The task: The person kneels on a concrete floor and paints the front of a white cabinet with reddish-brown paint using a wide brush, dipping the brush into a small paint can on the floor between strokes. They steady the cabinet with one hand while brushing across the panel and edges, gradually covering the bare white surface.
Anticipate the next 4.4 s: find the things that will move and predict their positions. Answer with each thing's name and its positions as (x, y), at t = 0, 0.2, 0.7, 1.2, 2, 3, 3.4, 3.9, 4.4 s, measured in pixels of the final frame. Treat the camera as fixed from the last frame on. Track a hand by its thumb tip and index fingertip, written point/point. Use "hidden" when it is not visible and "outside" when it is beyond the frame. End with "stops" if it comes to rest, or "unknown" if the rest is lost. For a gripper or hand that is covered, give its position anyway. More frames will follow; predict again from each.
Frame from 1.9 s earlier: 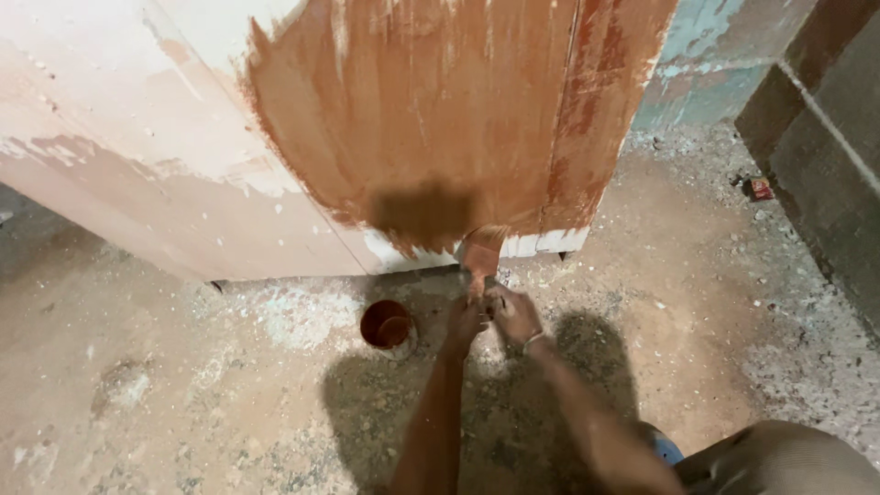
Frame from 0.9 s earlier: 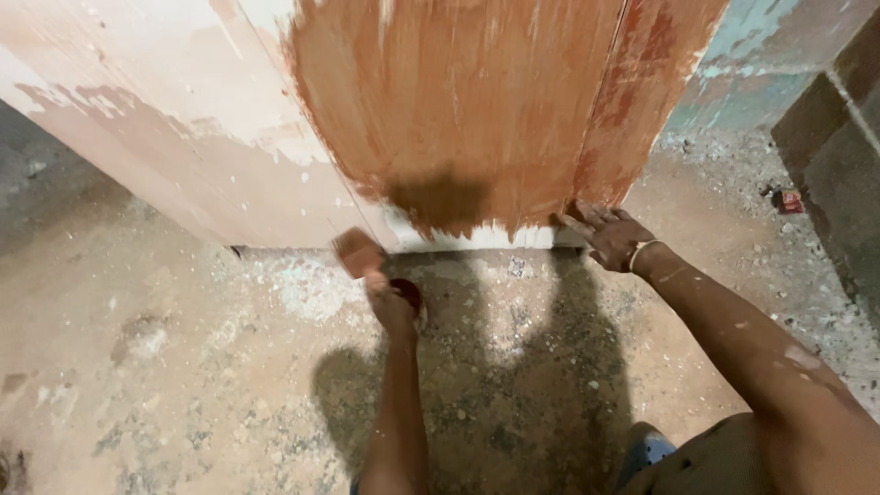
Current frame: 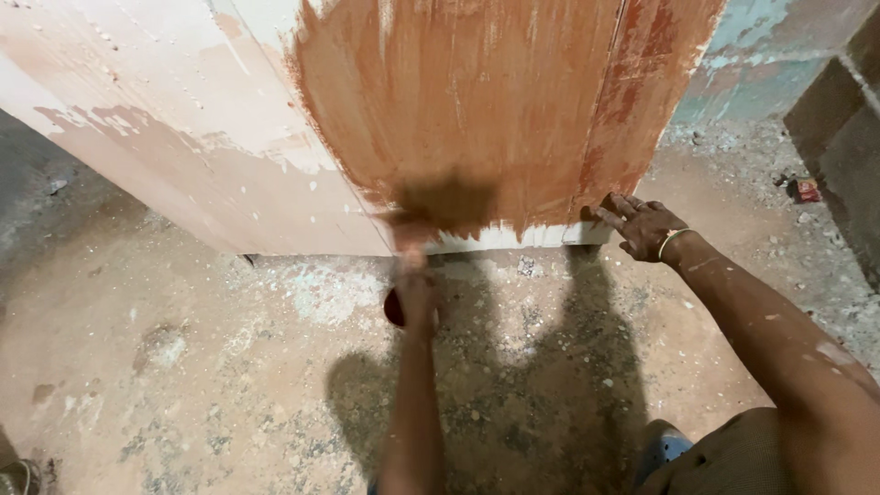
wide paintbrush with wooden handle: (411, 243) (492, 257) (374, 251) (417, 252) (468, 246) (413, 256) (509, 256) (471, 251) (460, 255)
left hand: (424, 264)/(416, 253) (472, 268)/(476, 256) (395, 260)/(385, 255) (425, 268)/(429, 261) (491, 266)/(468, 251) (434, 262)/(427, 256) (506, 272)/(509, 274) (485, 267)/(471, 248) (476, 268)/(460, 249)
right hand: (617, 245)/(590, 205) (614, 246)/(585, 204) (627, 238)/(602, 196) (601, 249)/(586, 194) (617, 248)/(610, 191) (611, 245)/(600, 191) stops

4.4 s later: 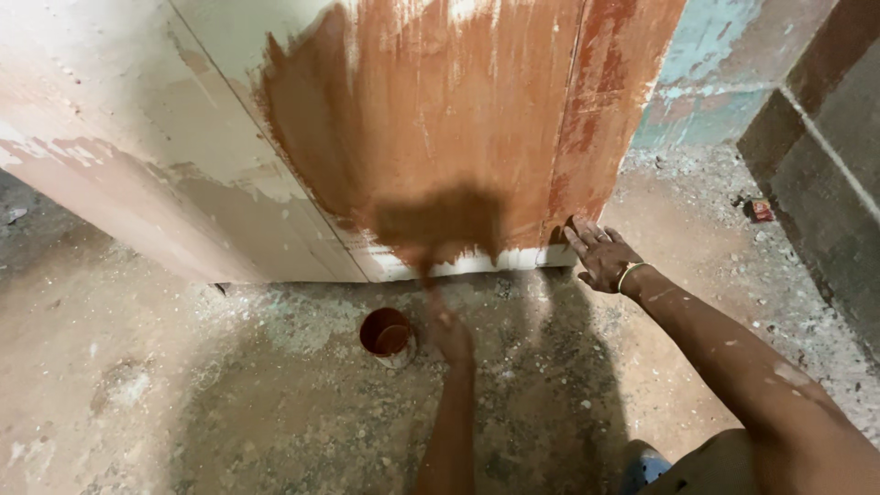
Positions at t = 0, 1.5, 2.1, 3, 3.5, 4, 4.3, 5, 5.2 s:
wide paintbrush with wooden handle: (432, 289) (467, 261) (505, 272) (518, 253) (406, 259) (390, 268) (383, 262) (508, 272) (488, 281)
left hand: (448, 302)/(432, 282) (470, 281)/(478, 281) (506, 294)/(503, 281) (500, 283)/(505, 278) (418, 279)/(412, 263) (404, 282)/(400, 276) (405, 288)/(393, 278) (521, 302)/(506, 282) (537, 308)/(508, 288)
right hand: (577, 277)/(562, 224) (577, 269)/(563, 215) (565, 267)/(554, 214) (564, 263)/(554, 212) (560, 264)/(549, 212) (570, 268)/(556, 217) (561, 265)/(548, 217) (521, 294)/(521, 287) (505, 305)/(508, 296)

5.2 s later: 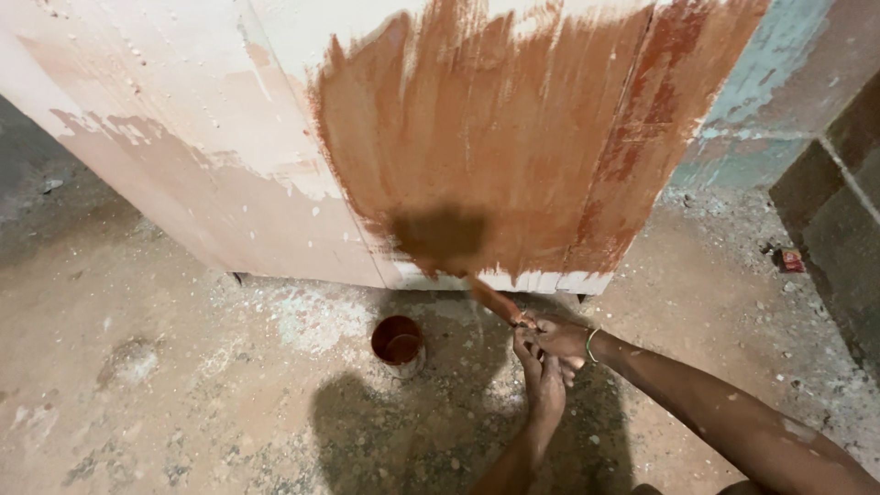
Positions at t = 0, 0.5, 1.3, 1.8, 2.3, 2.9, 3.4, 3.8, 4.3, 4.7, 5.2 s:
wide paintbrush with wooden handle: (500, 304) (508, 336) (386, 345) (390, 327) (502, 169) (661, 58) (540, 240) (566, 89) (520, 233) (507, 114) (459, 161)
left hand: (551, 339)/(521, 314) (412, 312)/(405, 296) (363, 269)/(346, 250) (311, 213)/(303, 197) (387, 142)/(368, 101) (465, 136)/(435, 84) (452, 152)/(435, 99) (450, 153)/(433, 100) (434, 150)/(409, 92) (417, 145)/(399, 92) (383, 123)/(373, 83)
right hand: (516, 332)/(520, 321) (539, 351)/(525, 336) (397, 348)/(395, 350) (391, 324)/(392, 324) (539, 160)/(530, 153) (656, 113)/(673, 84) (560, 254)/(516, 233) (565, 136)/(544, 108) (530, 244)/(516, 238) (508, 143)/(492, 123) (479, 194)/(453, 181)

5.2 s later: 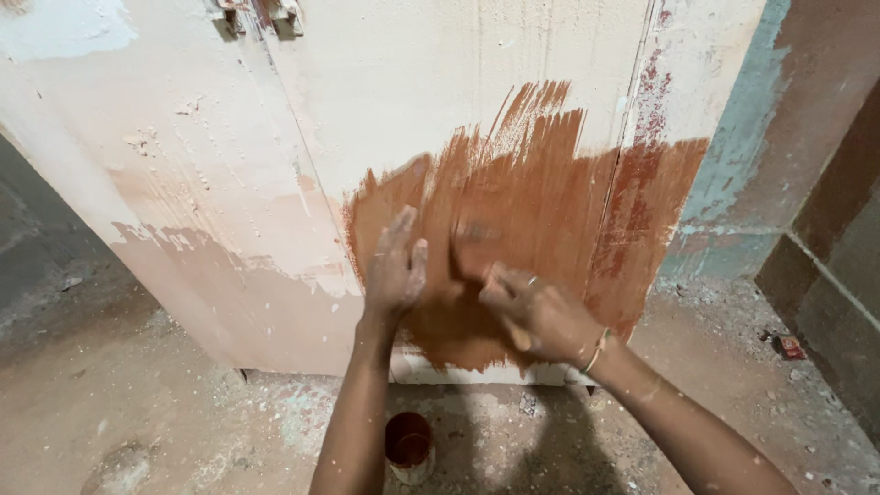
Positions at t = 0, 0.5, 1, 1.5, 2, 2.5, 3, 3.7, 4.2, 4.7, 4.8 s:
wide paintbrush with wooden handle: (490, 276) (506, 177) (432, 342) (399, 206) (375, 255) (389, 321) (391, 308) (642, 211) (694, 237) (678, 317) (690, 275)
left hand: (419, 243)/(410, 210) (405, 244)/(389, 208) (352, 231)/(336, 210) (315, 235)/(317, 216) (294, 237)/(312, 217) (296, 238)/(315, 219) (295, 235)/(308, 215) (488, 243)/(467, 201) (537, 287)/(515, 236) (520, 284)/(498, 238) (516, 280)/(494, 235)
right hand: (510, 307)/(484, 294) (500, 228)/(496, 214) (434, 346)/(425, 331) (408, 256)/(401, 243) (379, 265)/(375, 263) (382, 312)/(387, 310) (388, 311)/(391, 301) (637, 271)/(622, 249) (699, 276)/(678, 257) (667, 315)/(676, 323) (681, 281)/(692, 295)

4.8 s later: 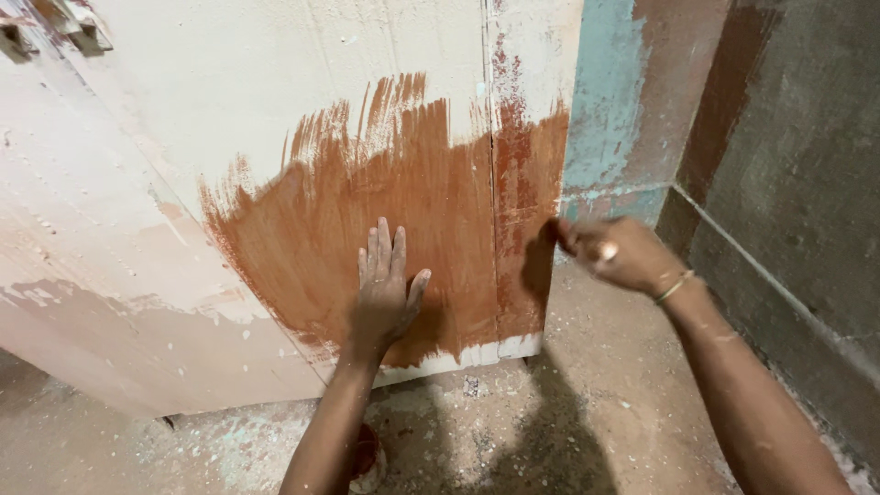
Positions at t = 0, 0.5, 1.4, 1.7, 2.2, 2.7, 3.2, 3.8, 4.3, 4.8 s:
wide paintbrush with wooden handle: (580, 241) (584, 250) (463, 296) (442, 261) (422, 276) (421, 254) (457, 300) (480, 244) (479, 181) (458, 281)
left hand: (425, 272)/(396, 232) (408, 274)/(378, 232) (390, 263)/(357, 228) (379, 264)/(346, 227) (360, 265)/(335, 226) (350, 265)/(334, 225) (363, 265)/(338, 224) (391, 263)/(366, 219) (387, 260)/(358, 217) (384, 258)/(355, 215)
right hand: (573, 248)/(585, 258) (580, 250)/(573, 247) (491, 316)/(473, 318) (475, 286)/(434, 277) (470, 311)/(430, 306) (448, 284)/(426, 276) (486, 316)/(462, 312) (508, 278)/(488, 273) (502, 245)/(479, 231) (490, 299)/(449, 290)

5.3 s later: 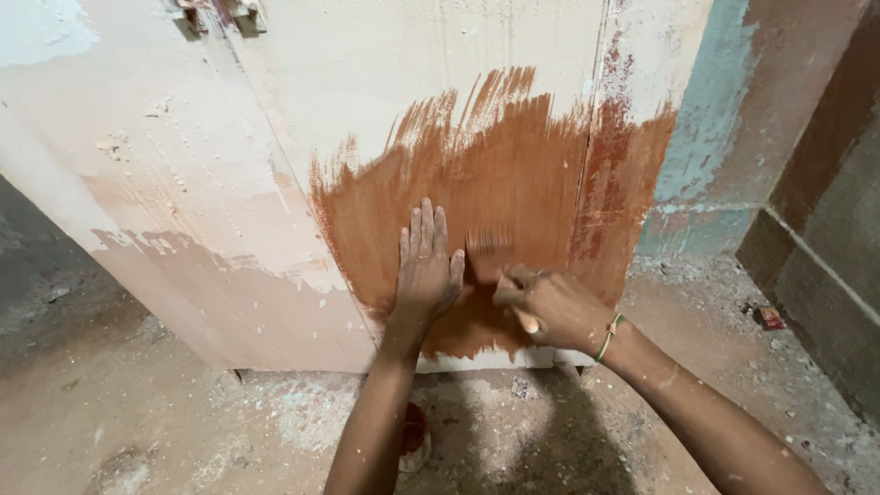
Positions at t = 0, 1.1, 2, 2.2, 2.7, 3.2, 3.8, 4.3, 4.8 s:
wide paintbrush with wooden handle: (498, 278) (488, 280) (352, 292) (448, 291) (373, 322) (556, 337) (404, 349) (425, 335) (532, 344)
left hand: (459, 253)/(434, 208) (480, 284)/(499, 323) (400, 311)/(380, 296) (480, 303)/(478, 284) (400, 337)/(407, 330) (526, 366)/(518, 337) (416, 358)/(406, 337) (440, 354)/(422, 333) (548, 376)/(532, 346)
right hand: (529, 312)/(503, 300) (500, 311)/(480, 296) (614, 247)/(633, 186) (615, 249)/(633, 191) (624, 250)/(638, 195) (611, 253)/(622, 198) (618, 255)/(631, 198) (620, 255)/(633, 200) (634, 274)/(650, 217)

